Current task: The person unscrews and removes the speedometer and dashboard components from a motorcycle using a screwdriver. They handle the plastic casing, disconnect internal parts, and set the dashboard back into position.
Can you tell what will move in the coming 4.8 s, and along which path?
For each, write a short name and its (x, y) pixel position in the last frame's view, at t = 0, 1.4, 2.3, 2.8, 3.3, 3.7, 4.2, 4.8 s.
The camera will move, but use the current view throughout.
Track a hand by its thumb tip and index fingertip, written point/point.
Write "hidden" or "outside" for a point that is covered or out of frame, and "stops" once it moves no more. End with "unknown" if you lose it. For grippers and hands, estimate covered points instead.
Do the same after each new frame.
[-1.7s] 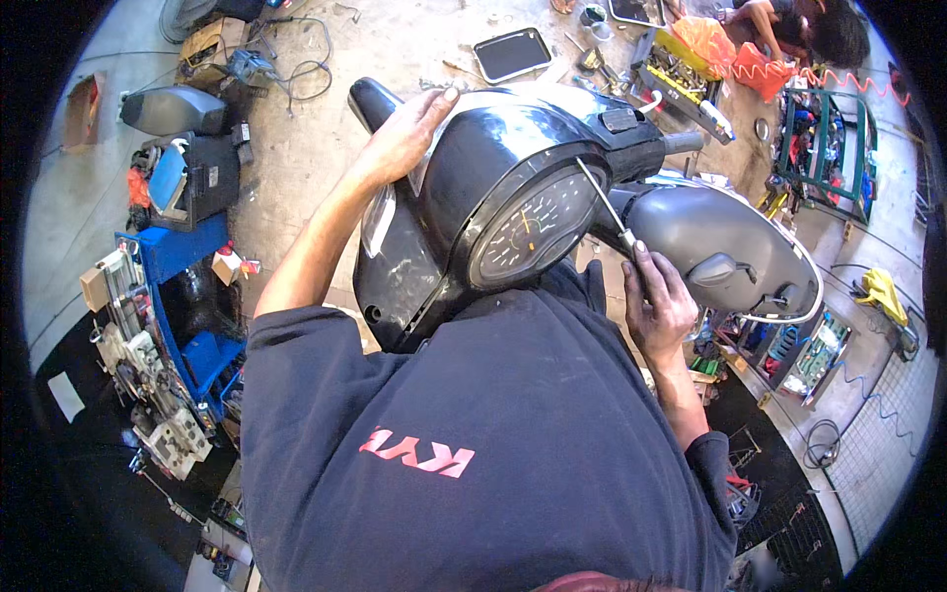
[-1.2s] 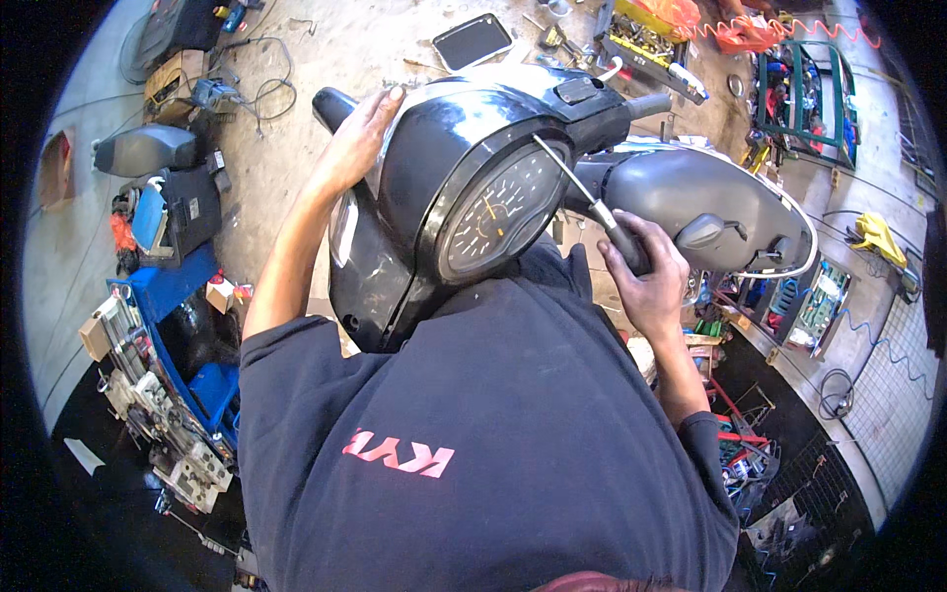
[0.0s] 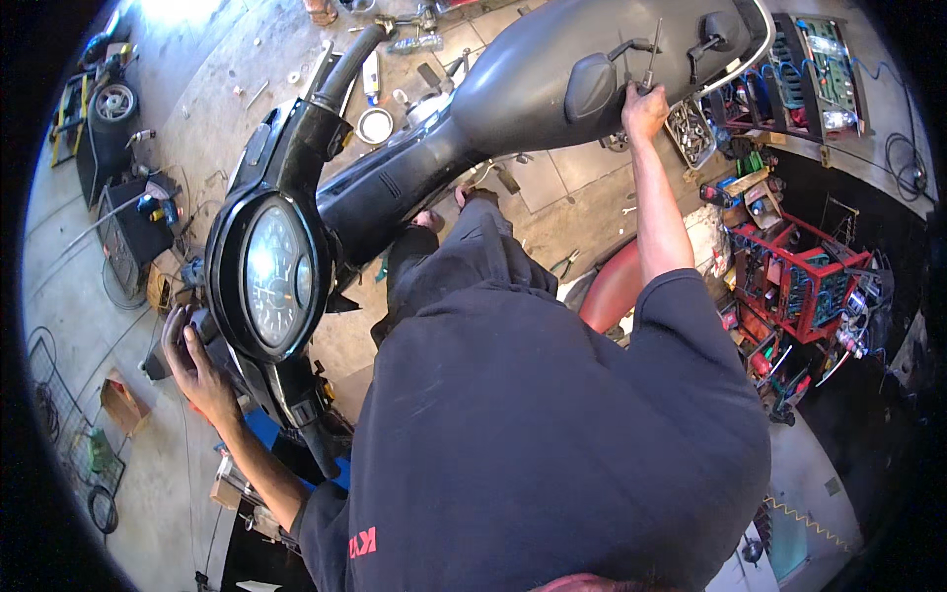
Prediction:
black-handled screwdriver: (650, 77) (476, 366) (558, 292) (556, 303) (556, 304) (546, 293) (541, 320) (561, 338)
left hand: (186, 331)/(182, 313) (467, 407)/(461, 404) (501, 318)/(499, 323) (502, 329)/(500, 331) (498, 324)/(498, 320) (504, 316)/(501, 316) (490, 304)/(491, 304) (491, 320)/(491, 315)
right hand: (631, 82)/(647, 90) (474, 406)/(476, 385) (552, 300)/(553, 295) (552, 316)/(553, 304) (551, 313)/(552, 304) (543, 308)/(546, 300) (551, 333)/(542, 308) (575, 351)/(564, 329)

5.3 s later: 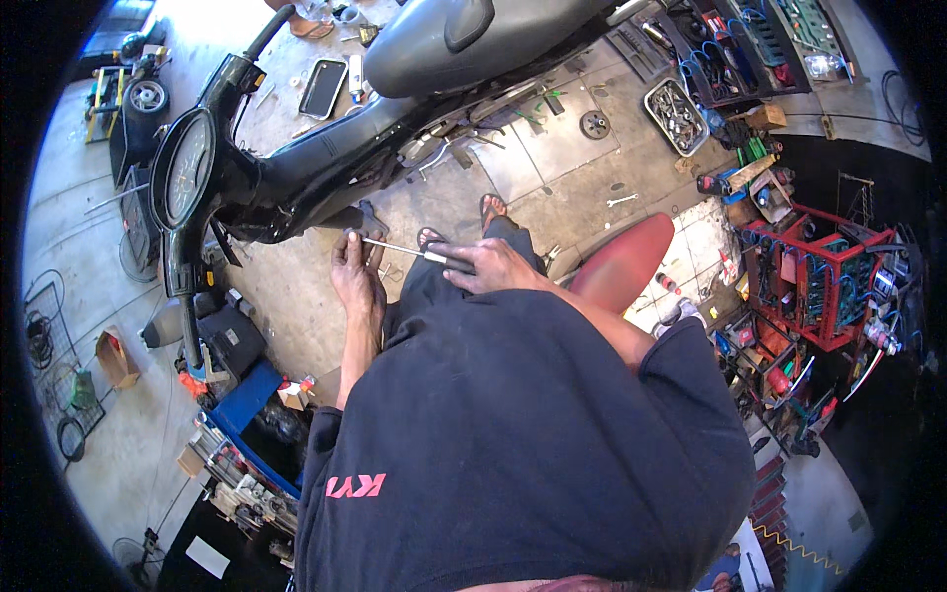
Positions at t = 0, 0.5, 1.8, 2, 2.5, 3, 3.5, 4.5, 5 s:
black-handled screwdriver: (429, 256) (398, 250) (195, 194) (185, 190) (194, 187) (201, 186) (198, 192) (219, 203) (217, 191)
left hand: (351, 235)/(353, 233) (325, 238)/(333, 232) (186, 194)/(188, 188) (182, 193)/(182, 192) (184, 201)/(177, 202) (195, 202)/(179, 204) (194, 204)/(179, 204) (167, 178)/(181, 173) (168, 187)/(184, 190)
right hand: (450, 277)/(432, 246) (437, 268)/(435, 242) (213, 199)/(196, 183) (207, 194)/(186, 182) (215, 190)/(193, 178) (223, 187)/(200, 177) (218, 198)/(198, 183) (234, 218)/(212, 198) (232, 205)/(216, 176)

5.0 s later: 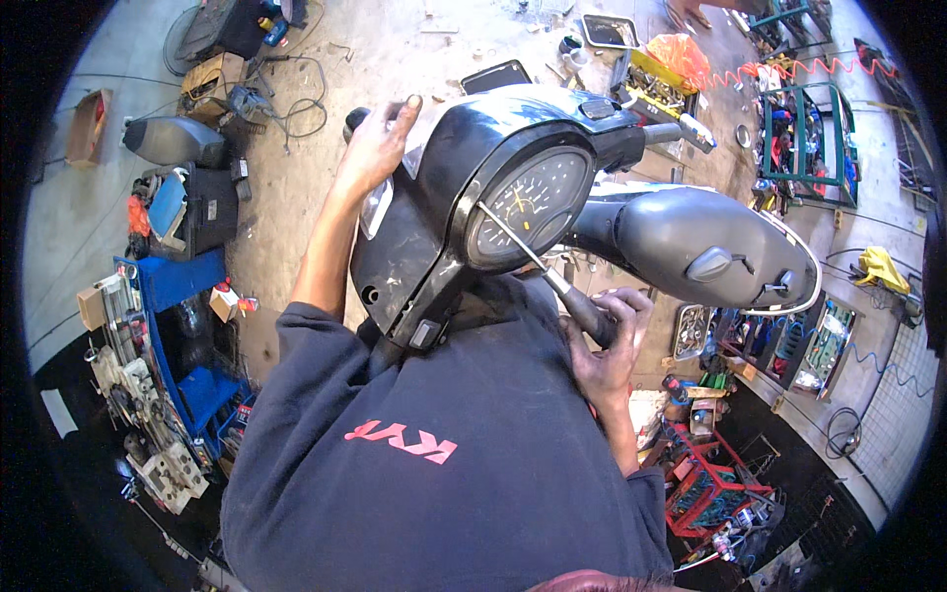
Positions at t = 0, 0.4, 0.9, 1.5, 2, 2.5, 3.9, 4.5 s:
left hand: (410, 103)/(402, 112) (404, 141)/(388, 142) (442, 182)/(431, 130) (452, 216)/(457, 144) (420, 206)/(378, 169) (430, 258)/(375, 173) (430, 270)/(424, 125) (432, 269)/(436, 119)
right hand: (566, 321)/(596, 298) (582, 308)/(599, 290) (585, 311)/(606, 291) (590, 305)/(613, 284) (590, 308)/(608, 285) (590, 307)/(612, 286) (580, 312)/(608, 294) (580, 313)/(608, 291)

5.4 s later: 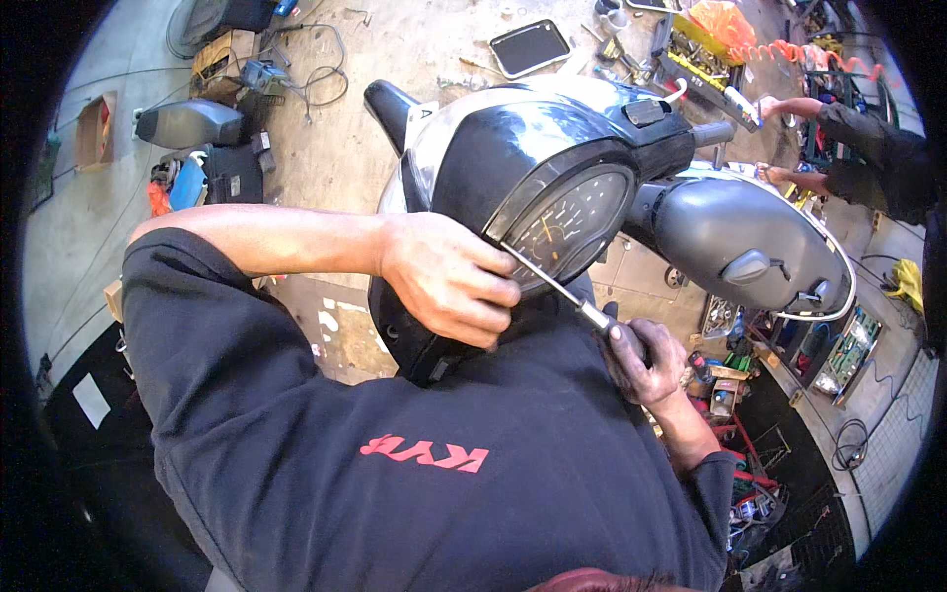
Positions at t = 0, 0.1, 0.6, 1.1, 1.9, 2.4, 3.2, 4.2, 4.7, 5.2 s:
black-handled screwdriver: (590, 312) (590, 314) (574, 327) (578, 318) (573, 312) stops
left hand: (486, 340)/(469, 317) (494, 333)/(475, 311) (499, 328)/(497, 313) (512, 322)/(485, 308) (509, 318)/(498, 308) (507, 317)/(497, 306) (507, 315)/(500, 307) (506, 316)/(489, 305) (501, 300)/(493, 286) (462, 196)/(470, 174)
right hand: (610, 339)/(608, 330) (608, 341)/(611, 330) (579, 371)/(607, 330) (592, 359)/(618, 337) (602, 349)/(612, 336) (582, 356)/(615, 339) (588, 349)/(618, 337) (583, 353)/(601, 328) (590, 350)/(607, 326) (581, 355)/(607, 328)

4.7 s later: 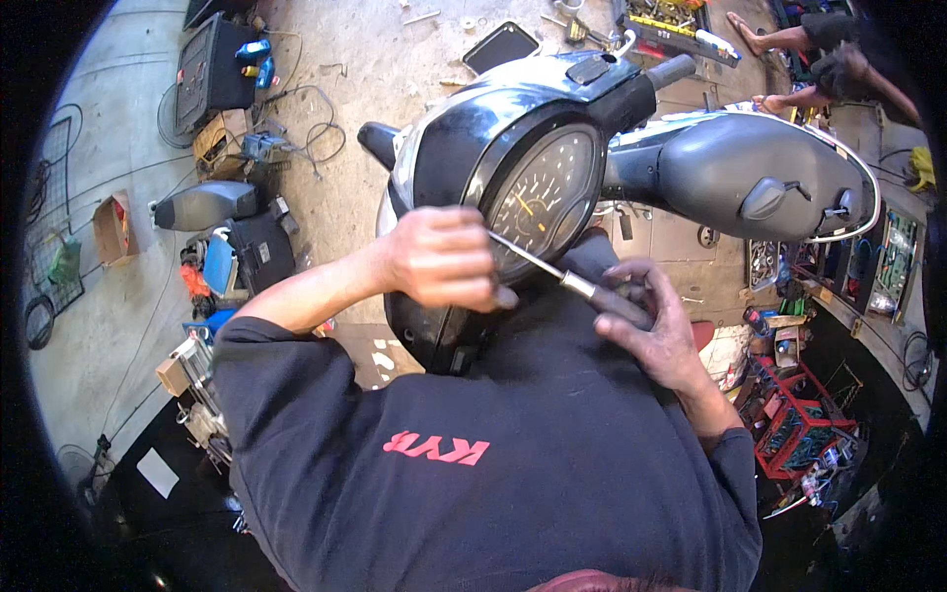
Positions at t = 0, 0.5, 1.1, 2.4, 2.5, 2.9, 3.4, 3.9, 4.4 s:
left hand: (498, 283)/(484, 271) (435, 199)/(436, 178) (433, 235)/(423, 211) (451, 257)/(425, 206) (452, 257)/(427, 207) (451, 255)/(442, 211) (452, 254)/(443, 212) (455, 257)/(448, 219) (448, 247)/(440, 208)

